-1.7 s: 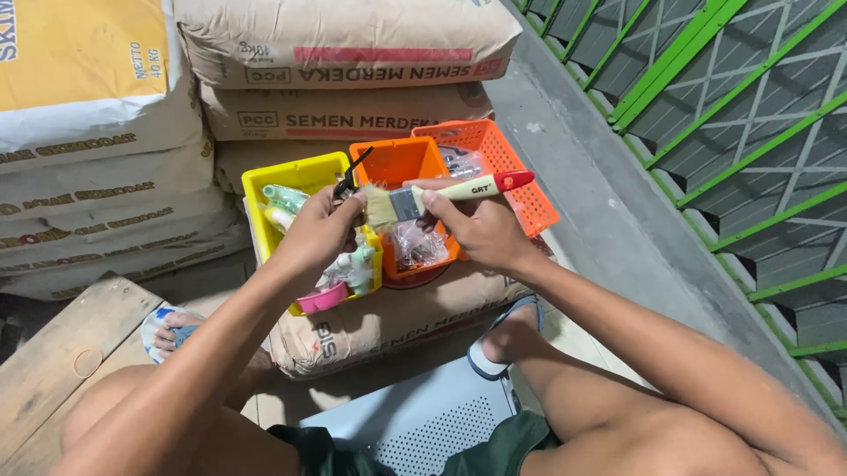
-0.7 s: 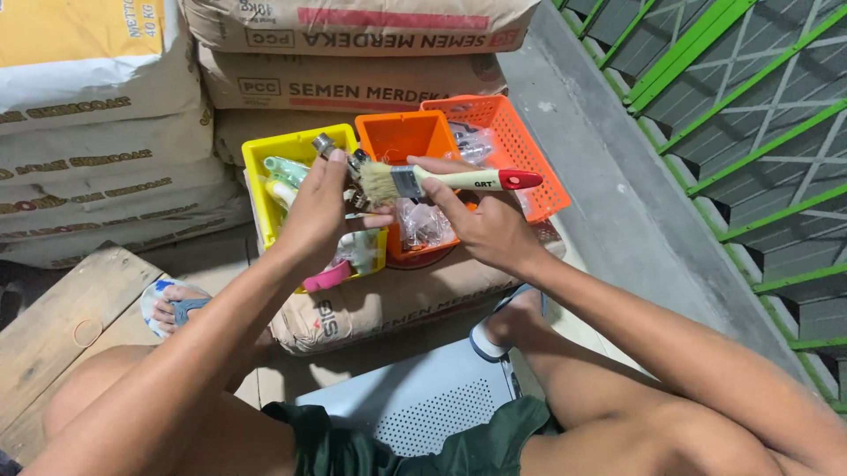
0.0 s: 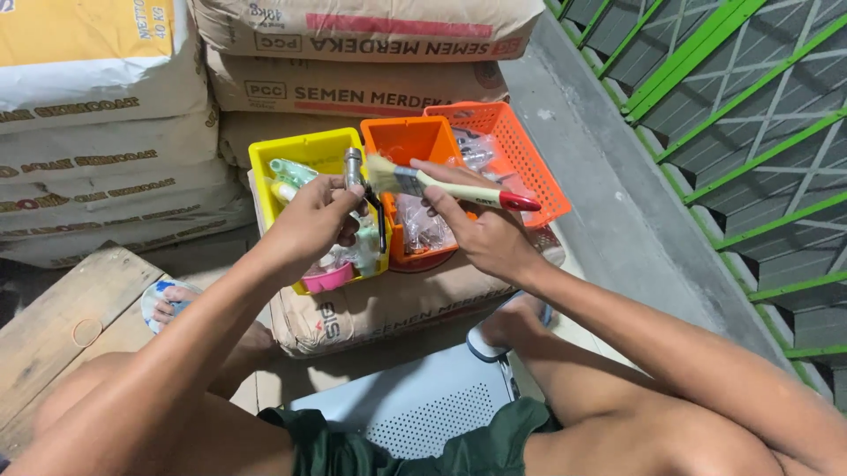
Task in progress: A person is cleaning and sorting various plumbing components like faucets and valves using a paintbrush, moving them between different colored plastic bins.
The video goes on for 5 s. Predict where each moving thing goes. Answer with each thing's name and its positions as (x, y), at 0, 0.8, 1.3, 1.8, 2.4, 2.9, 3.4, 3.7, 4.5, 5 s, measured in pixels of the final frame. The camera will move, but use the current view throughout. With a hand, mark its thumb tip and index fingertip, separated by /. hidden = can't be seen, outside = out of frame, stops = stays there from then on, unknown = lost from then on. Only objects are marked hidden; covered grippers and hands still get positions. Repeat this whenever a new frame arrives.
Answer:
paintbrush with cream and red handle: (447, 188) (471, 209) (445, 207) (435, 189) (411, 169) (454, 190) (421, 220) (410, 214) (423, 209) (451, 199)
metal faucet with black lever: (359, 192) (370, 198) (371, 199) (361, 206) (331, 187) (349, 194) (343, 191) (332, 185) (337, 190) (351, 199)
left hand: (358, 192)/(366, 193) (363, 191)/(374, 196) (354, 188)/(372, 203) (344, 190)/(366, 194) (321, 178)/(336, 188) (350, 170)/(363, 193) (350, 176)/(361, 174) (343, 171)/(354, 170) (350, 171)/(369, 175) (361, 157)/(387, 184)
right hand: (429, 187)/(411, 158) (453, 205)/(437, 174) (431, 205)/(410, 176) (406, 194)/(383, 171) (398, 164)/(383, 166) (442, 192)/(426, 181) (390, 215)/(368, 201) (385, 212)/(365, 187) (394, 203)/(375, 178) (420, 190)/(399, 172)

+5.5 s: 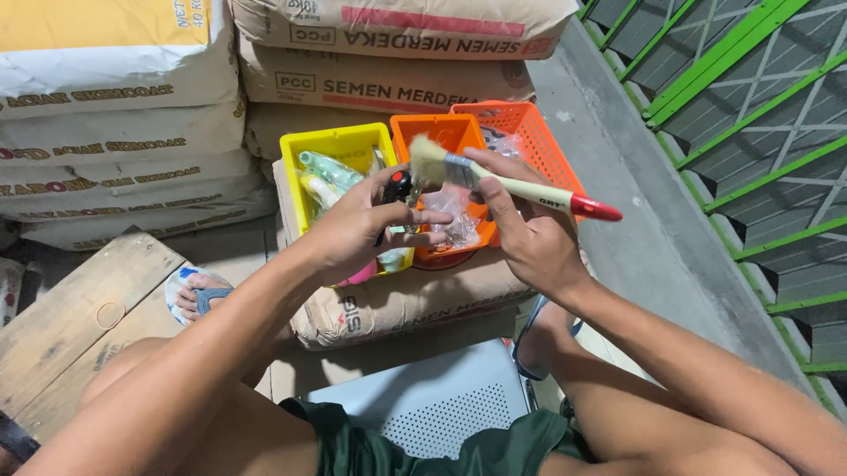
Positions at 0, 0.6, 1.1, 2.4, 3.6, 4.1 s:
paintbrush with cream and red handle: (506, 184) (522, 173) (503, 194) (487, 200) (451, 219) (350, 133)
metal faucet with black lever: (401, 193) (418, 197) (415, 199) (400, 184) (429, 194) (465, 167)
left hand: (425, 217)/(433, 174) (419, 191)/(430, 183) (396, 165)/(419, 181) (390, 151)/(414, 188) (436, 213)/(451, 215) (350, 121)/(355, 117)
right hand: (484, 178)/(464, 150) (496, 170)/(477, 148) (470, 189)/(449, 170) (459, 196)/(437, 224) (462, 198)/(440, 229) (491, 170)/(470, 198)

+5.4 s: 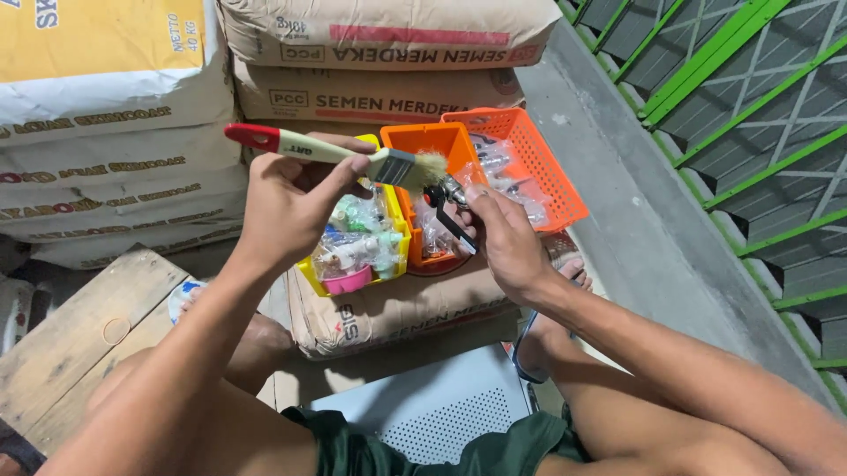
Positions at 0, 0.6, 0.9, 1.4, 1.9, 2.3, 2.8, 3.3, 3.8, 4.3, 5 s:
paintbrush with cream and red handle: (337, 153) (332, 154) (361, 192) (352, 183) (410, 234) (309, 143) (333, 146) (334, 148) (335, 152) stops
metal faucet with black lever: (449, 197) (443, 204) (434, 181) (462, 167) (465, 179) (466, 173) (450, 191) (445, 192) (443, 187) (444, 190) (439, 204)
left hand: (369, 163)/(373, 143) (362, 157)/(368, 140) (383, 197)/(393, 177) (377, 198)/(386, 177) (425, 251)/(441, 224) (347, 152)/(353, 138) (356, 149)/(364, 139) (356, 148)/(368, 142) (370, 159)/(374, 141) (370, 155)/(377, 135) (359, 160)/(369, 141)
right hand: (472, 187)/(464, 217) (462, 194)/(457, 224) (455, 194)/(446, 217) (481, 180)/(465, 203) (485, 180)/(480, 208) (483, 172)/(477, 202) (470, 192)/(469, 220) (468, 193)/(463, 227) (465, 196)/(457, 229) (463, 197)/(454, 229) (455, 202)/(452, 237)

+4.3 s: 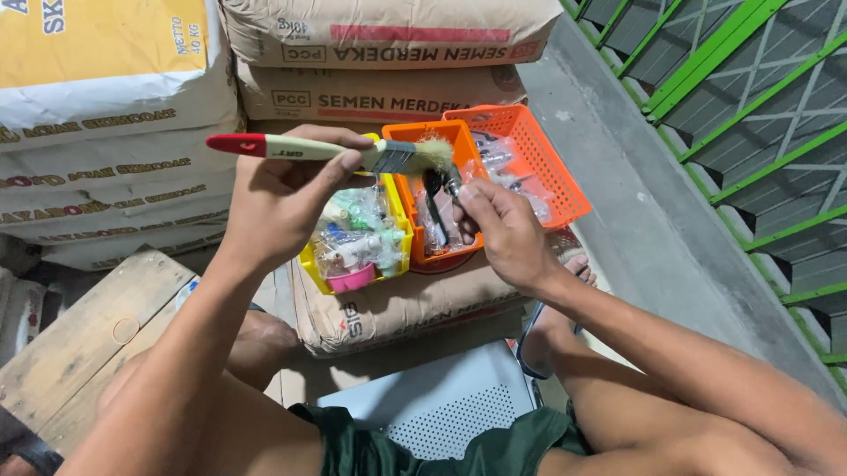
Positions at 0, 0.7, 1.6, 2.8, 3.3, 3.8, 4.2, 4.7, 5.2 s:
paintbrush with cream and red handle: (333, 152) (332, 153) (322, 149) (383, 179) (379, 190) (365, 193) (394, 205) (390, 191) (398, 189)
metal faucet with black lever: (445, 185) (440, 199) (442, 177) (472, 205) (474, 203) (443, 193) (453, 209) (483, 217) (486, 223)
left hand: (371, 150)/(377, 130) (359, 156)/(369, 137) (352, 153)/(356, 132) (400, 176)/(404, 160) (399, 192)/(402, 172) (380, 192)/(385, 169) (409, 206)/(418, 186) (412, 197)/(418, 180) (416, 193)/(420, 176)
right hand: (464, 192)/(455, 224) (456, 197)/(453, 232) (458, 192)/(458, 221) (481, 201)/(469, 185) (496, 196)/(478, 186) (466, 191)/(449, 182) (475, 210)/(465, 204) (490, 208)/(487, 207) (492, 215)/(486, 207)

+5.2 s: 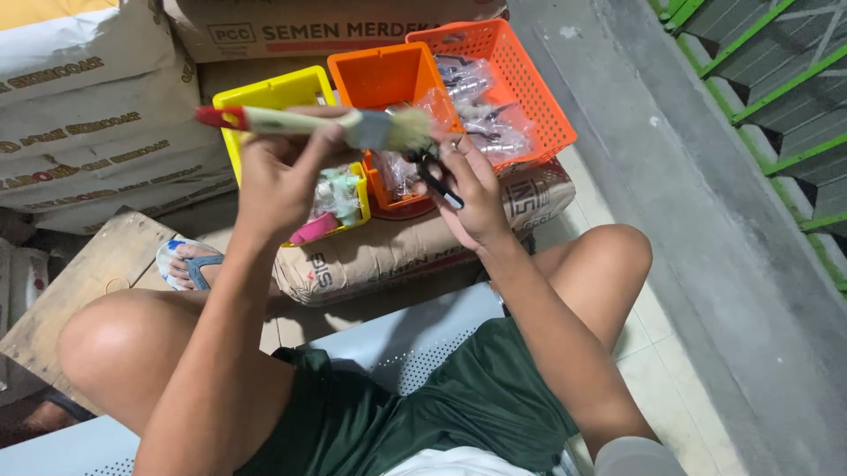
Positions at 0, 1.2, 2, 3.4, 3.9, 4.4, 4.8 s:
paintbrush with cream and red handle: (318, 126) (346, 158) (326, 137) (327, 139) (340, 149) (347, 154) (328, 145)
left hand: (337, 129)/(344, 109) (366, 155)/(368, 144) (358, 139)/(357, 127) (358, 144)/(358, 125) (364, 151)/(367, 132) (376, 166)/(376, 146) (359, 154)/(364, 131)
right hand: (440, 149)/(434, 141) (442, 151)/(440, 144) (444, 152)/(441, 146) (448, 158)/(449, 153) (451, 155)/(453, 154) (446, 157)/(446, 152) (446, 155)/(445, 148)

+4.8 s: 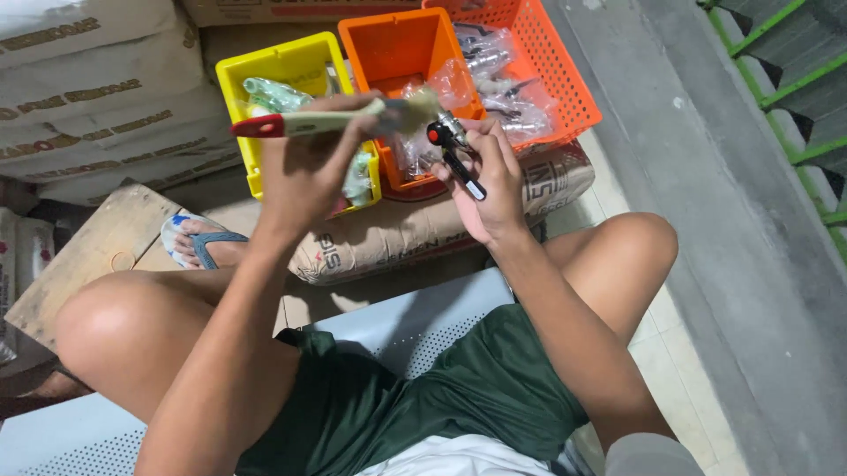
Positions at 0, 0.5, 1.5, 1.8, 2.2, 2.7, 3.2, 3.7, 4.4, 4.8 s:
paintbrush with cream and red handle: (339, 120) (329, 123) (365, 146) (372, 145) (355, 135) (335, 108) (372, 142) (382, 122) (507, 120) (485, 142)
metal faucet with black lever: (450, 138) (442, 142) (447, 136) (453, 133) (445, 131) (445, 117) (383, 179) (367, 150) (391, 170) (379, 176)
left hand: (372, 131)/(378, 105) (367, 130)/(374, 107) (393, 161)/(399, 139) (394, 161)/(401, 138) (380, 143)/(385, 122) (337, 86)/(353, 106) (373, 121)/(391, 132) (396, 124)/(388, 127) (366, 114)/(410, 128) (346, 107)/(402, 133)
right hand: (465, 133)/(463, 126) (461, 141)/(462, 136) (471, 140)/(468, 132) (472, 139)/(471, 132) (463, 136)/(462, 133) (469, 133)/(463, 125) (402, 211)/(396, 143) (403, 151)/(399, 150) (483, 128)/(480, 124) (471, 129)/(454, 120)

